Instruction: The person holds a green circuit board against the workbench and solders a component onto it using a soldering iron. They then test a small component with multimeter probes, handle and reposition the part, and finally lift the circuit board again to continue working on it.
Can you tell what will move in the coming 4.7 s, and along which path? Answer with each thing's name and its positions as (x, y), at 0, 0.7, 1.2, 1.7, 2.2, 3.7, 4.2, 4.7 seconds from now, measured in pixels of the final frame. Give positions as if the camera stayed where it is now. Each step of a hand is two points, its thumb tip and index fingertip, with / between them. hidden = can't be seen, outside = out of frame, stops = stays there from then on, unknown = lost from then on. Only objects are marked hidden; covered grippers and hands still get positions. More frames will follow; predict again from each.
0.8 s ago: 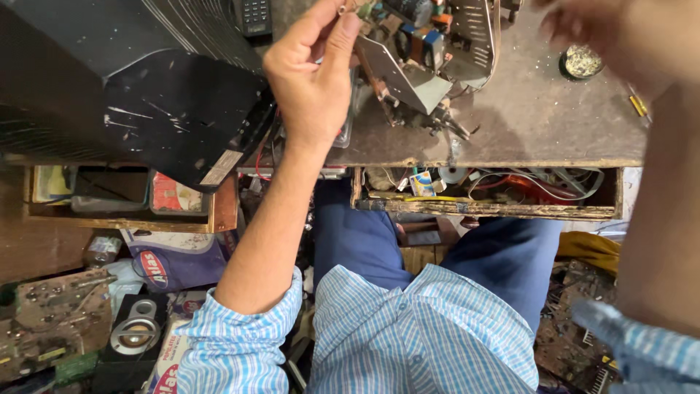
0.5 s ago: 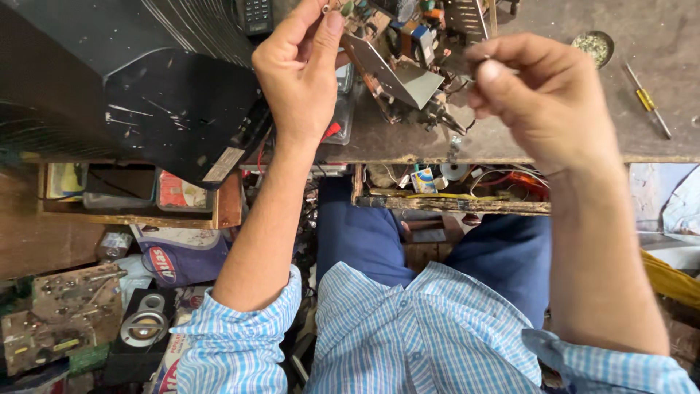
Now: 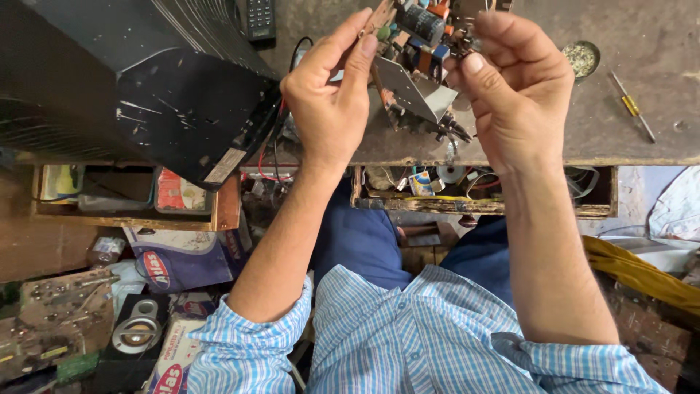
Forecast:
green circuit board with metal heat sinks: (421, 53) (431, 47) (432, 49) (429, 50) (436, 54) (445, 54) (439, 41) (434, 30)
small dark electronic component: (462, 46) (422, 39) (423, 37) (418, 38) hidden hidden hidden hidden
left hand: (370, 39)/(360, 11) (387, 54)/(382, 23) (396, 60)/(389, 28) (398, 61)/(391, 31) (400, 66)/(394, 37) (396, 67)/(398, 49) unknown
right hand: (470, 55)/(479, 22) (429, 57)/(438, 33) (430, 52)/(435, 31) (436, 53)/(430, 38) (433, 56)/(448, 12) unknown

